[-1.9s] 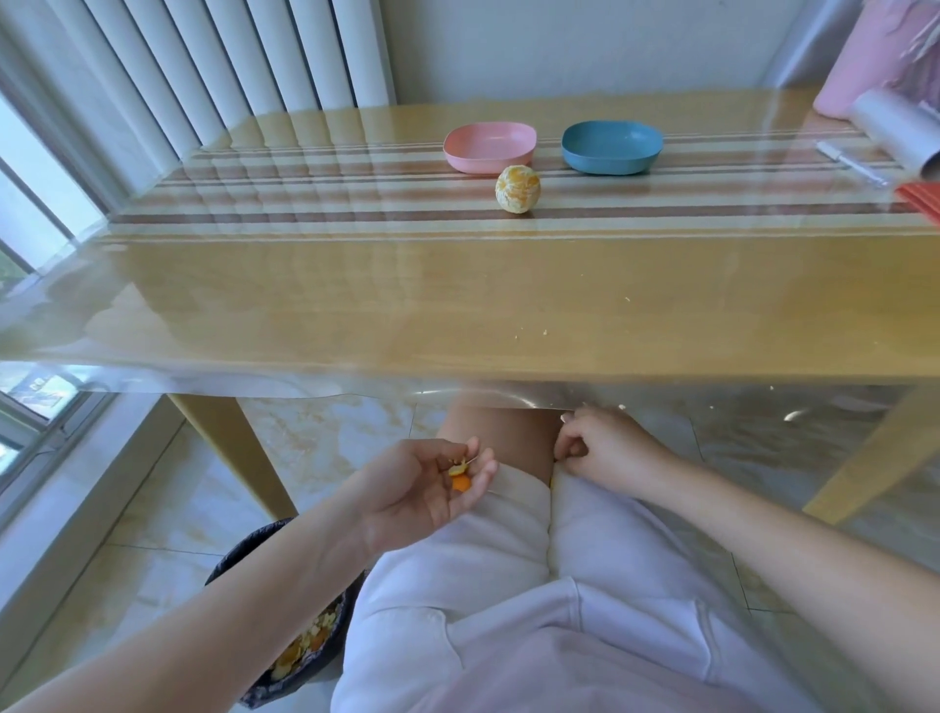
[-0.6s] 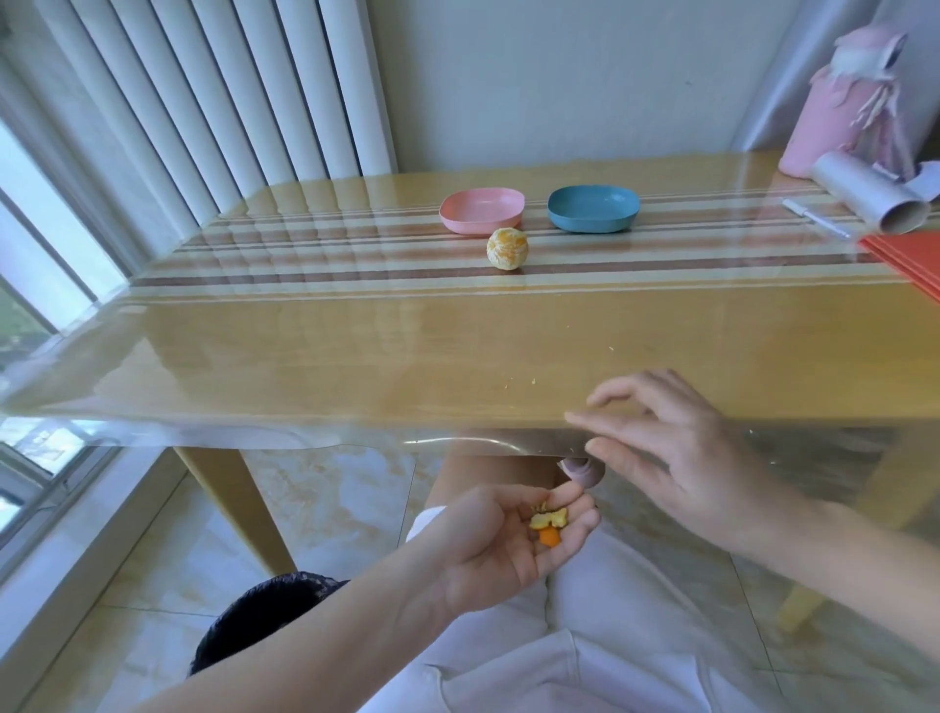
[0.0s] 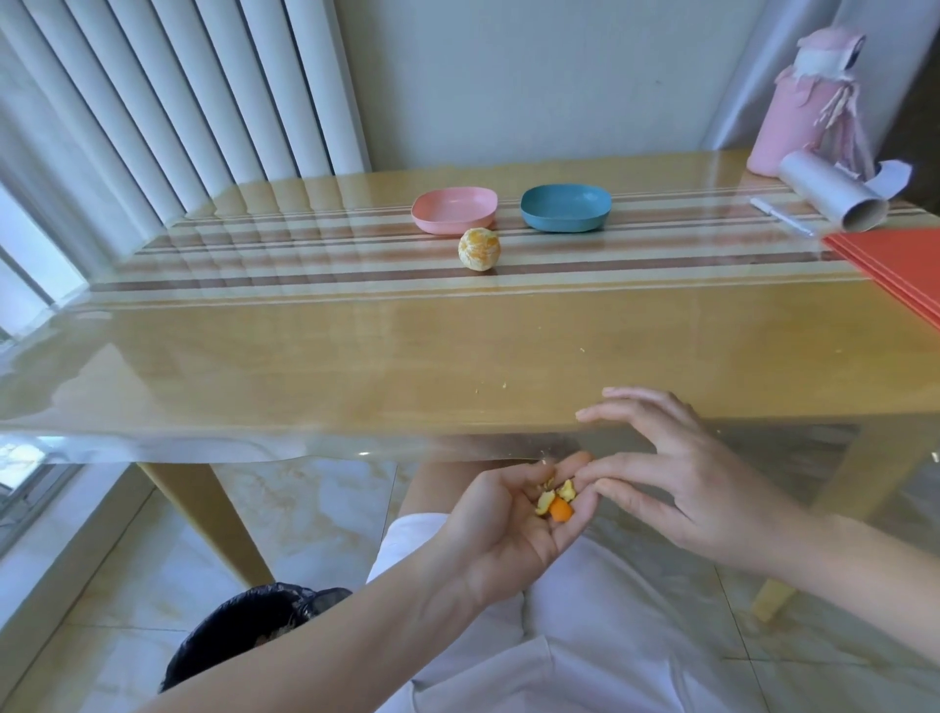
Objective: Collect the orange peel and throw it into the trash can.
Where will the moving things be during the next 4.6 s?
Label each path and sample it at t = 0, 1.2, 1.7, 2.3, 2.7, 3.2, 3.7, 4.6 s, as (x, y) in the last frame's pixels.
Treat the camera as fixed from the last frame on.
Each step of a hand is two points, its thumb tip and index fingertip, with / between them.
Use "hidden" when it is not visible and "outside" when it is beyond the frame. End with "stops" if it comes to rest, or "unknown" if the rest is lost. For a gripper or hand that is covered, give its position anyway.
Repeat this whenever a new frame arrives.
orange peel scraps: (557, 503) (461, 499) (454, 502) (164, 640) hidden hidden hidden hidden
left hand: (567, 481)/(603, 477) (470, 475)/(511, 466) (462, 479)/(506, 474) (185, 602)/(208, 597) (193, 586)/(179, 604) (128, 631)/(145, 599) (175, 617)/(131, 640) (359, 391)/(353, 387)
right hand: (597, 482)/(577, 483) (498, 430)/(480, 411) (496, 448)/(475, 447) (320, 402)/(334, 407) (319, 406)/(334, 409) (317, 409)/(333, 409) (318, 408)/(334, 410) (448, 280)/(457, 276)

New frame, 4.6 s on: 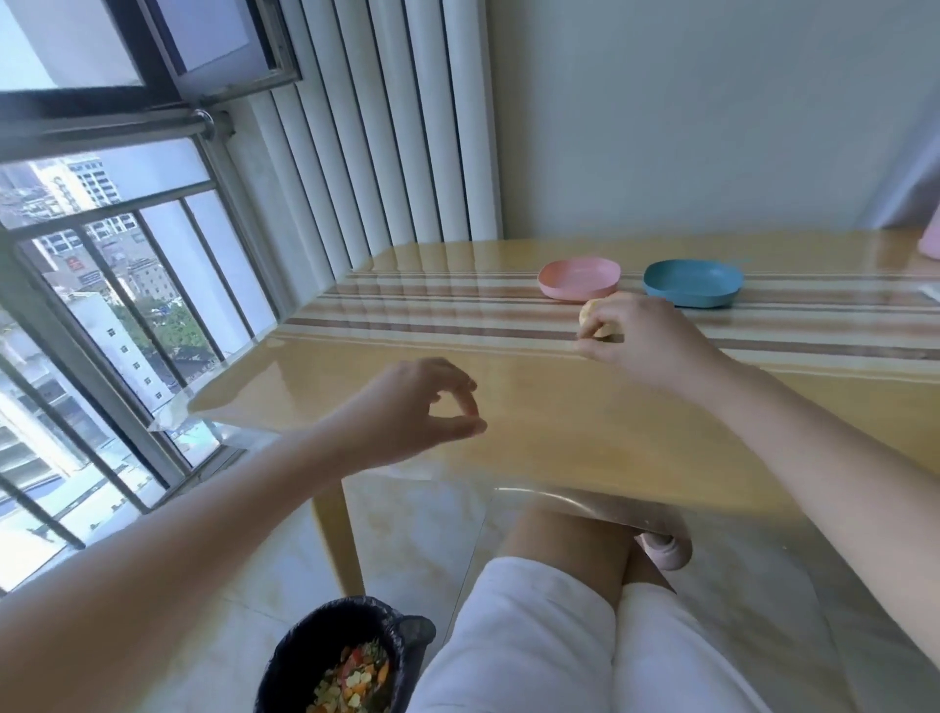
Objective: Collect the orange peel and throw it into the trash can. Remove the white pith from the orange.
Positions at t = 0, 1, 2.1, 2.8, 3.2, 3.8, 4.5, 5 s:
peeled orange: (595, 318) (600, 318) (632, 270) (634, 288) (637, 291) (633, 286) (633, 297) (627, 289)
left hand: (490, 432)/(486, 428) (621, 336)/(594, 298) (635, 284)/(638, 255) (646, 299)/(631, 282) (645, 306)/(634, 280) (641, 299)/(632, 278) (651, 311)/(628, 295) (640, 310)/(626, 278)
right hand: (572, 346)/(580, 343) (668, 314)/(641, 314) (664, 264)/(661, 241) (680, 273)/(675, 287) (680, 286)/(676, 292) (657, 278)/(653, 263) (671, 289)/(668, 296) (654, 291)/(655, 287)

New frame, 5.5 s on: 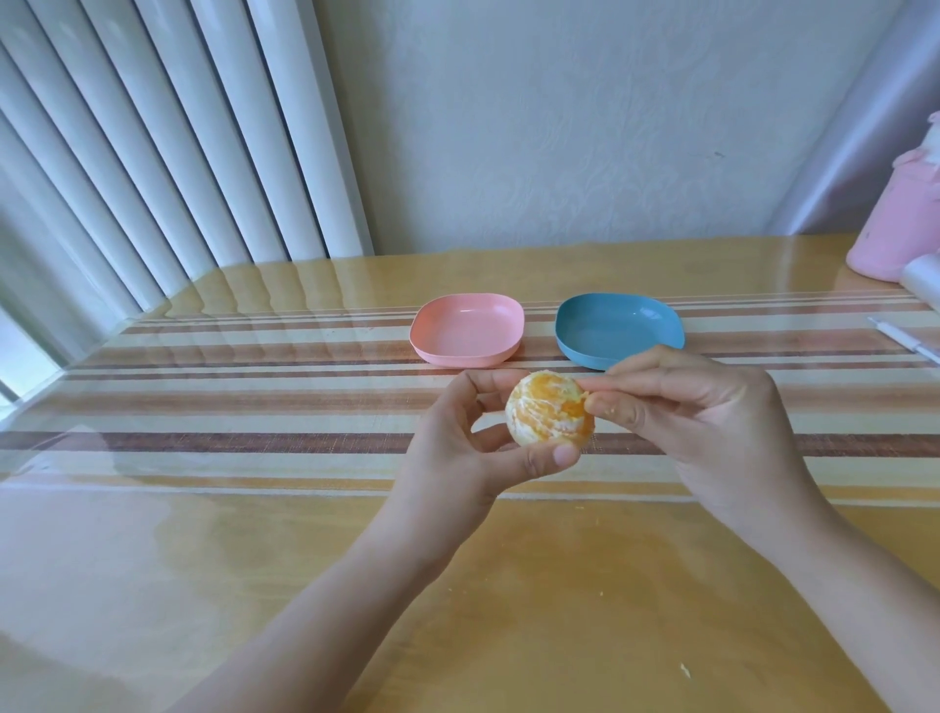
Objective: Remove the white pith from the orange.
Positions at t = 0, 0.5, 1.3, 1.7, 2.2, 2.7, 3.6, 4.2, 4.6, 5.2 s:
peeled orange: (549, 412) (550, 429) (552, 415) (535, 398) (553, 420) (572, 423) (535, 417) (537, 421) (544, 433) (551, 428)
piece of white pith: hidden hidden (596, 417) (576, 376) (599, 375) (593, 413) (584, 472) stops
left hand: (578, 466)/(535, 388) (584, 471)/(538, 411) (572, 463)/(550, 381) (553, 447)/(529, 377) (576, 472)/(542, 390) (592, 475)/(576, 392) (564, 468)/(531, 390) (570, 476)/(526, 399) (577, 485)/(533, 415) (571, 487)/(544, 400)
right hand: (591, 408)/(577, 376) (608, 415)/(597, 421) (587, 418)/(595, 423) (591, 401)/(570, 370) (588, 377)/(577, 384) (593, 398)/(632, 410) (586, 409)/(586, 390) (575, 426)/(571, 394) (608, 422)/(610, 439) (601, 442)/(602, 444)

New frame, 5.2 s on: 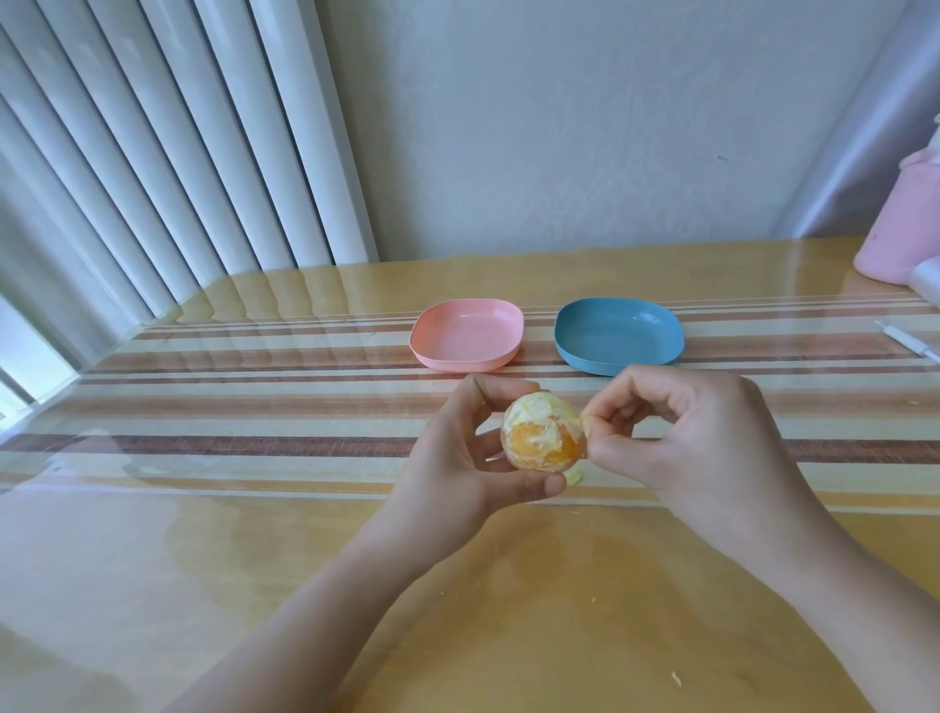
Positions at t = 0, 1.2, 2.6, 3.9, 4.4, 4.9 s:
peeled orange: (542, 432) (545, 435) (503, 412) (517, 427) (522, 426) (507, 416)
left hand: (561, 491)/(536, 404) (559, 495)/(557, 401) (554, 453)/(511, 378) (567, 462)/(521, 394) (577, 466)/(530, 389) (563, 447)/(512, 376)
right hand: (590, 446)/(590, 448) (578, 389)/(572, 399) (564, 427)/(560, 405) (562, 440)/(555, 437) (572, 437)/(572, 446) (554, 428)/(548, 397)

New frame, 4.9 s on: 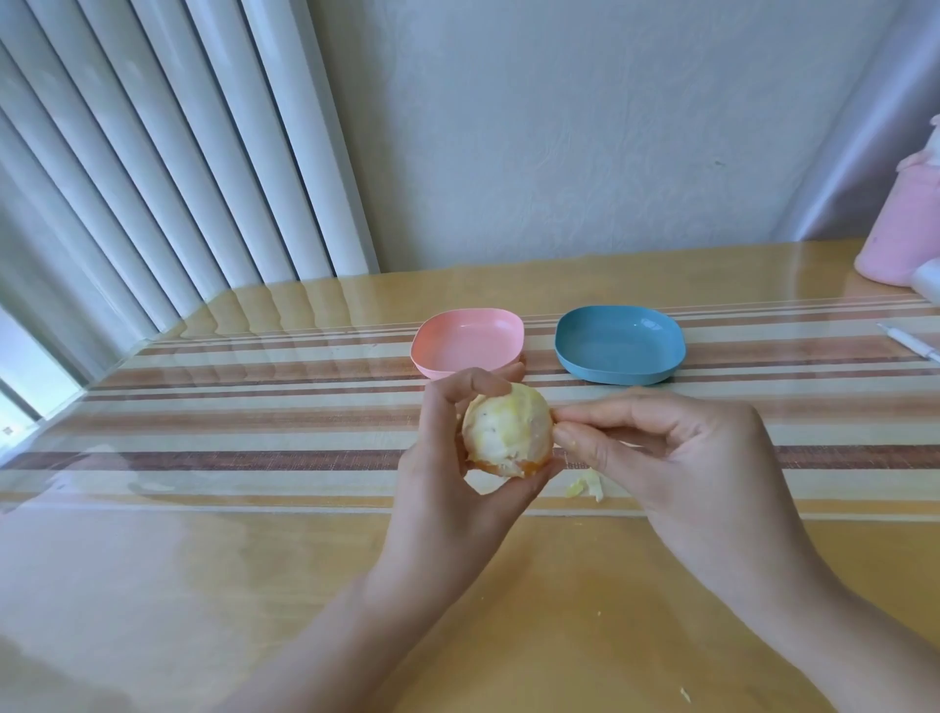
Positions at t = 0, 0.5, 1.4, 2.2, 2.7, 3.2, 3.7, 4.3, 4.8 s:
peeled orange: (507, 429) (529, 445) (508, 433) (502, 415) (516, 416) (523, 419) (529, 429) stops
curled strip of white pith: hidden hidden hidden (583, 418) (596, 441) (608, 464) (604, 442) (593, 460) (598, 533)
left hand: (564, 460)/(511, 390) (578, 473)/(544, 407) (580, 462)/(500, 393) (560, 455)/(511, 383) (548, 461)/(515, 396) (512, 416)/(542, 421) (536, 451)/(551, 418) (540, 457)/(546, 410) (552, 483)/(539, 400)
right hand: (554, 441)/(547, 411) (568, 447)/(572, 456) (559, 430)/(544, 412) (582, 430)/(618, 426) (596, 435)/(563, 434) (594, 451)/(586, 434) (607, 417)/(572, 409) (582, 440)/(561, 434) (587, 411)/(566, 398)

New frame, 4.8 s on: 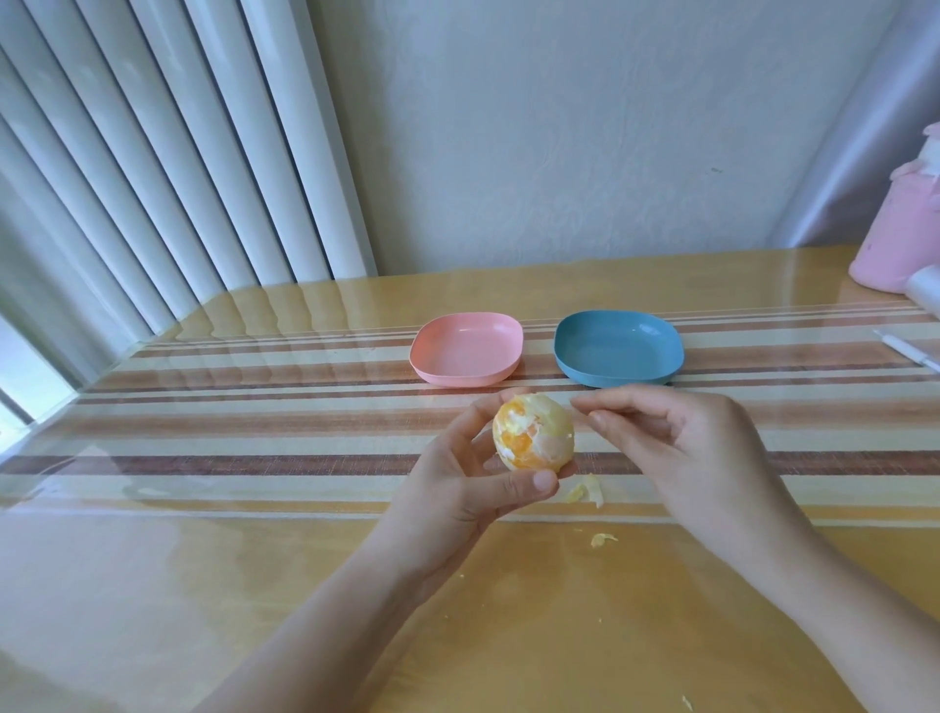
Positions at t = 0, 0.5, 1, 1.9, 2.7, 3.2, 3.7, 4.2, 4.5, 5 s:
peeled orange: (533, 434) (527, 437) (524, 448) (524, 444) (531, 450) (534, 443) (519, 421) (537, 439) stops
left hand: (553, 489)/(540, 406) (575, 492)/(535, 406) (574, 492)/(530, 418) (575, 492)/(528, 410) (581, 500)/(532, 414) (575, 492)/(540, 404) (543, 468)/(523, 391) (546, 502)/(548, 402) (555, 490)/(547, 396) (548, 499)/(543, 406)
right hand: (589, 417)/(567, 404) (577, 429)/(570, 415) (578, 445)/(573, 453) (569, 442)/(558, 420) (582, 451)/(587, 456) (576, 432)/(582, 430) (610, 428)/(583, 430) (596, 407)/(567, 400) (558, 457)/(547, 417) (558, 460)/(572, 445)

